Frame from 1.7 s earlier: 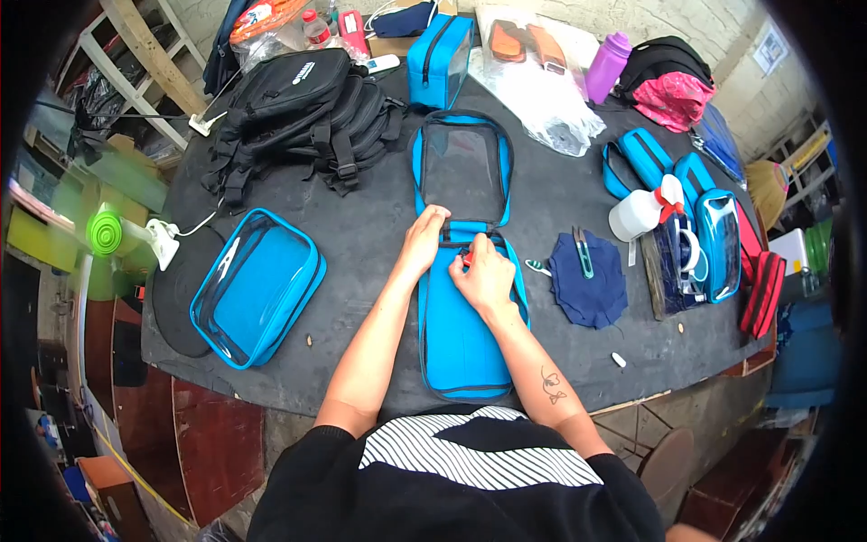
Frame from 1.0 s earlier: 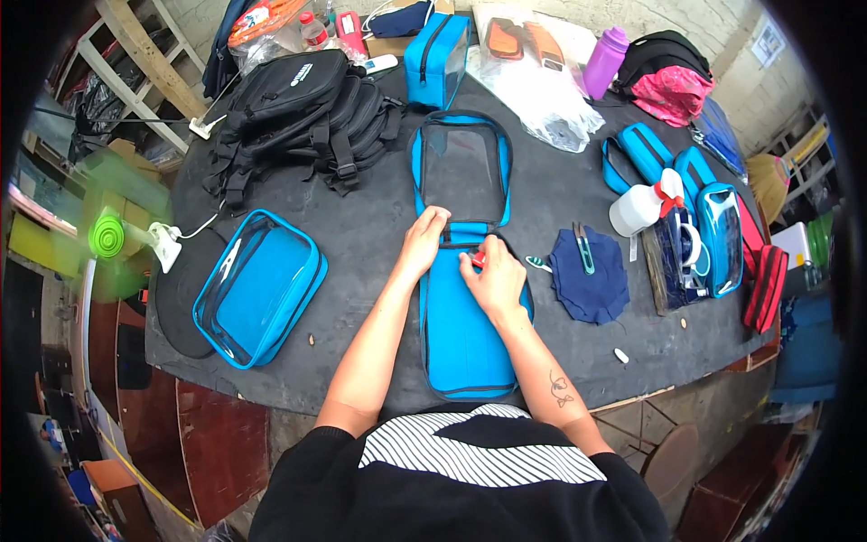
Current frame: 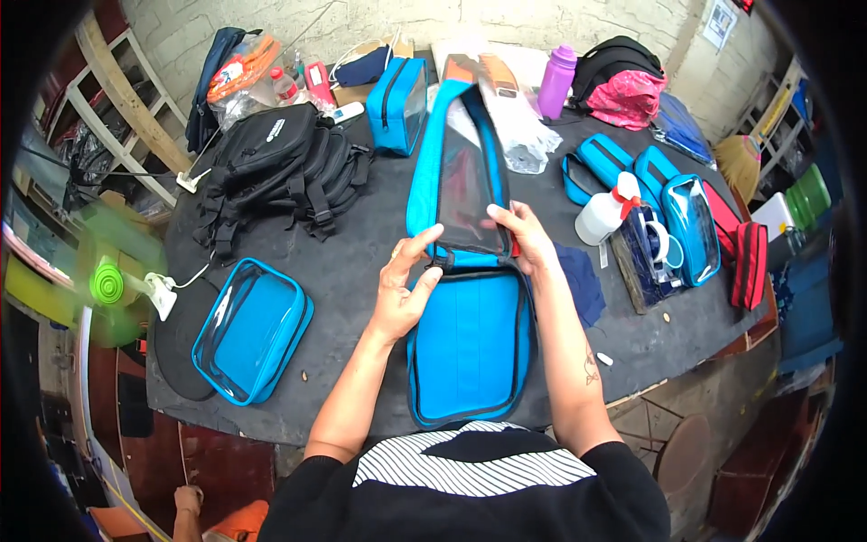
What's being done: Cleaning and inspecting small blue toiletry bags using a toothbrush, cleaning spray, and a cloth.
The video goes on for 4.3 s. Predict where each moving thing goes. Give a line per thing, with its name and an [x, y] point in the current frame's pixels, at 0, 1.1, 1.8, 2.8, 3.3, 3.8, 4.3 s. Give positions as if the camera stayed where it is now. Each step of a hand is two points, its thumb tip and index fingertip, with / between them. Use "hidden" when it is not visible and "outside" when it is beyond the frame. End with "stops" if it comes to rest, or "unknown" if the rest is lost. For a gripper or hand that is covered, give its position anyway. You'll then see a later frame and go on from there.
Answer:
blue toiletry bag with clear lid: [465, 264] [451, 252] [453, 234] [446, 236] [448, 234] [456, 234] [465, 240]
red lighter: [516, 248] [499, 258] [462, 243] [477, 253] [460, 263] [478, 271] [524, 268]
left hand: [435, 269]/[433, 228] [422, 236]/[410, 197] [432, 244]/[417, 189] [417, 216]/[394, 212] [419, 221]/[395, 201] [424, 233]/[406, 197] [428, 229]/[422, 199]
right hand: [488, 201]/[493, 198] [505, 211]/[501, 220] [451, 241]/[470, 230] [473, 252]/[474, 226] [468, 258]/[461, 232] [485, 259]/[476, 242] [498, 252]/[532, 240]

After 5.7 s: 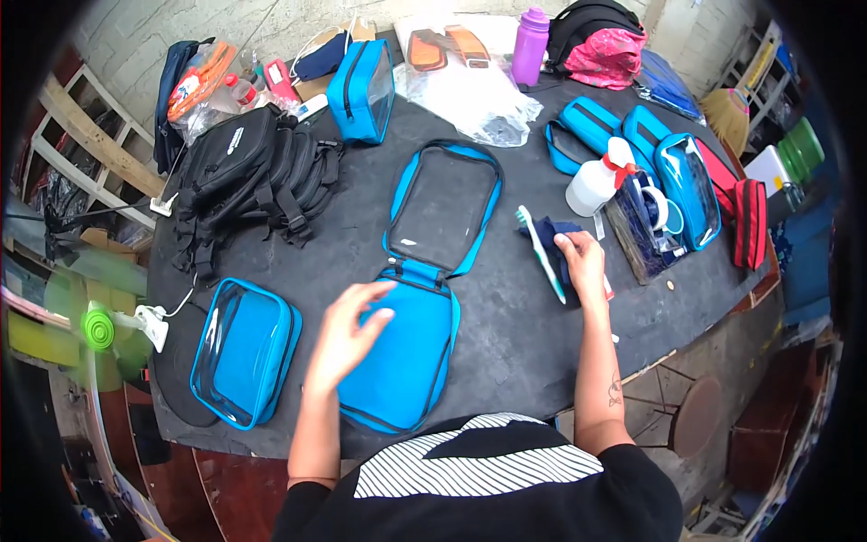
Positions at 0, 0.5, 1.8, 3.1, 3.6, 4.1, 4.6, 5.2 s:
blue toiletry bag with clear lid: [417, 282] [417, 282] [417, 282] [417, 282] [417, 282] [411, 311] [396, 319] [399, 315]
navy cleaning cloth: [555, 247] [518, 287] [494, 298] [496, 296] [509, 301] [523, 307] stops
white spray bottle with red trigger: [596, 182] [596, 182] [576, 185] [573, 318] [588, 183] stops
green thread snips: [543, 241] [543, 241] [543, 241] [543, 241] [543, 241] [543, 241] [543, 241] [584, 272]
white and teal toothbrush: [542, 255] [577, 255] stops
left hand: [391, 315]/[391, 285] [503, 286]/[494, 252] [488, 297]/[477, 267] [491, 300]/[490, 272] [488, 299]/[500, 271] [459, 292]/[457, 284] [473, 228]/[473, 223] [482, 225]/[480, 223]
right hand: [559, 238]/[565, 236] [559, 245]/[533, 270] [588, 186]/[605, 163] [542, 304]/[551, 274] [585, 185]/[627, 173] [565, 291]/[575, 282] [578, 298]/[585, 288] [579, 294]/[587, 287]

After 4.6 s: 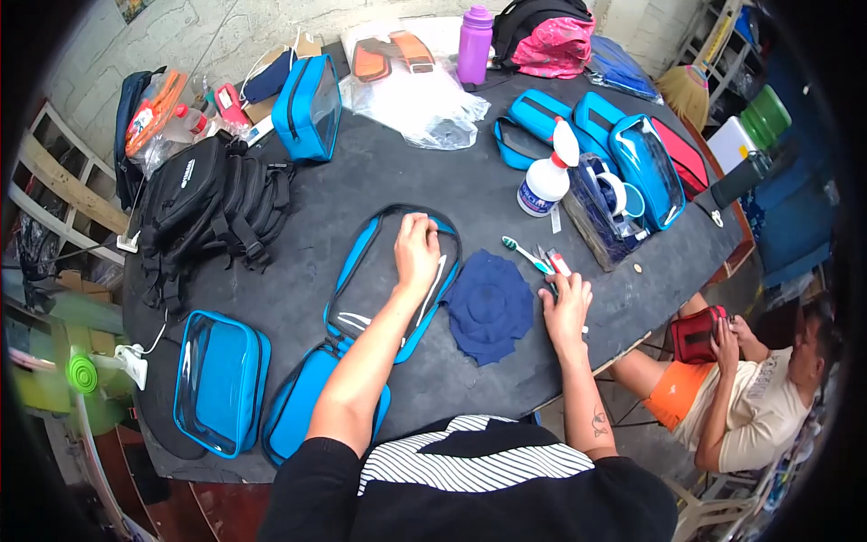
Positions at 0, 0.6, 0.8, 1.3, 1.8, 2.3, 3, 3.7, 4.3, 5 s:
blue toiletry bag with clear lid: [363, 332] [367, 328] [368, 326] [366, 329] [365, 330] [366, 329] [365, 330] [367, 343] [395, 319] [398, 317]
navy cleaning cloth: [488, 306] [488, 306] [488, 306] [488, 306] [488, 306] [488, 306] [488, 306] [485, 309] [449, 221] [442, 218]
green thread snips: [547, 267] [546, 267] [545, 268] [550, 251] [435, 223] [437, 222] [451, 212] [557, 278] stops
left hand: [431, 233]/[431, 229] [440, 230]/[439, 228] [438, 228]/[436, 213] [421, 223]/[418, 219] [422, 221]/[421, 223] [423, 223]/[420, 220] [416, 219]/[415, 215] [410, 263]/[394, 223] [370, 274]/[361, 275] [369, 274]/[363, 275]
right hand: [545, 292]/[552, 282] [546, 288]/[554, 280] [545, 289]/[553, 280] [560, 247]/[565, 241] [449, 222]/[449, 219] [446, 220]/[447, 220] [461, 224]/[463, 213] [500, 306]/[510, 288] [431, 245]/[428, 216] [423, 242]/[423, 216]

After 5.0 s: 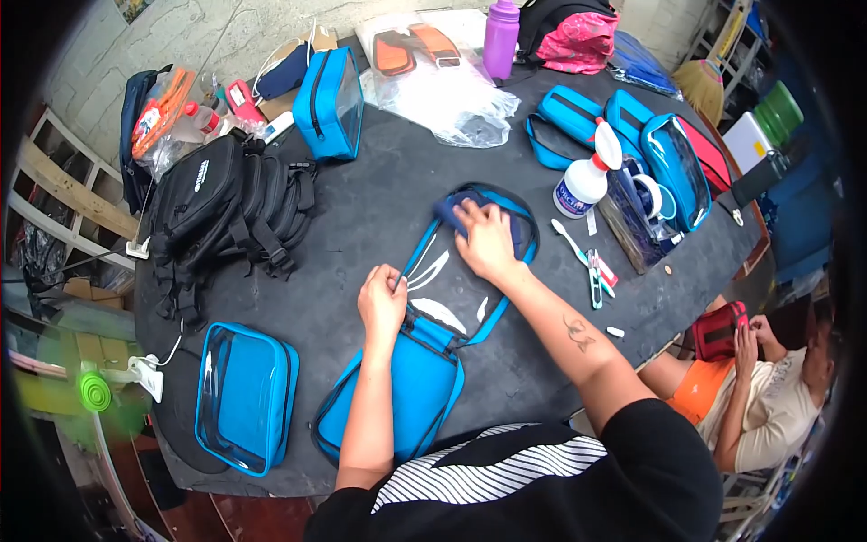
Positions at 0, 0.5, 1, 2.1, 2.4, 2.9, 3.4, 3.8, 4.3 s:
blue toiletry bag with clear lid: [431, 325] [427, 326] [433, 320] [431, 284] [386, 302] [388, 315] [384, 307] [403, 299] [404, 297]
navy cleaning cloth: [477, 222] [456, 243] [481, 235] [697, 213] [440, 275] [394, 288] [377, 248] [455, 282] [421, 247]
left hand: [399, 281]/[394, 282] [397, 281]/[391, 282] [400, 278]/[394, 280] [453, 253]/[460, 244] [389, 310]/[414, 308] [392, 323]/[418, 329] [392, 318]/[416, 324] [401, 313]/[398, 290] [399, 311]/[397, 288]
right hand: [455, 247]/[454, 219] [451, 261]/[440, 230] [454, 268]/[470, 234] [680, 195]/[679, 174] [460, 300]/[447, 250] [382, 320]/[366, 300] [360, 269]/[352, 239] [427, 296]/[441, 257] [393, 261]/[389, 229]

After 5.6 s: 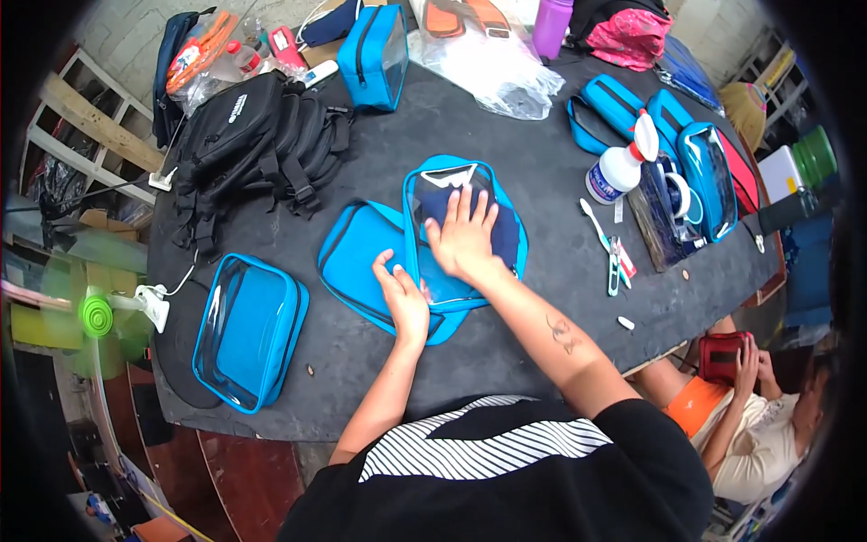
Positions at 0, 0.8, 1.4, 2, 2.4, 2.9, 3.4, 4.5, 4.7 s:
blue toiletry bag with clear lid: [423, 251] [441, 240] [479, 213] [489, 150] [445, 221] [463, 229] [514, 212] [488, 234] [464, 199]
navy cleaning cloth: [470, 226] [568, 292] stops
left hand: [397, 267]/[394, 254] [409, 223]/[428, 214] [399, 171]/[445, 183] [467, 168]/[458, 216] [486, 214]/[478, 226] [483, 230]/[486, 234] [493, 160]/[484, 206] [446, 201]/[421, 221] [320, 104]/[352, 121]
right hand: [429, 223]/[459, 191] [562, 246]/[574, 223] [581, 165]/[555, 163] [581, 184]/[553, 197] [536, 237]/[543, 200] [573, 221]/[588, 206] [606, 243]/[642, 145] [619, 181]/[579, 148] [575, 248]/[531, 229]

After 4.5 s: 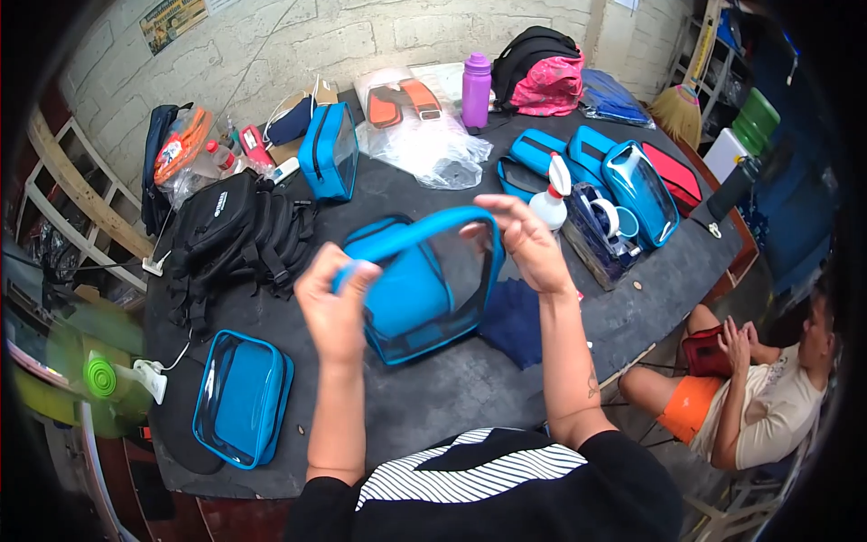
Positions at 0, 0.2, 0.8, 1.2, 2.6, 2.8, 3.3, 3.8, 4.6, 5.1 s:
blue toiletry bag with clear lid: [417, 285] [399, 262] [420, 260] [433, 264] [475, 260] [471, 274] [434, 339] [468, 276] [454, 236] [441, 267]
left hand: [378, 263]/[364, 282] [284, 200]/[310, 213] [344, 232]/[368, 253] [370, 231]/[330, 203] [412, 260]/[434, 244] [410, 257]/[445, 256] [347, 281]/[441, 262] [404, 229]/[425, 246] [361, 257]/[403, 242] [380, 245]/[406, 234]
right hand: [518, 219]/[487, 202] [490, 282]/[459, 276] [461, 242]/[438, 223] [463, 211]/[452, 214] [542, 194]/[530, 168] [532, 202]/[518, 184] [481, 248]/[455, 233] [552, 192]/[519, 187] [517, 198]/[501, 197] [489, 236]/[472, 236]

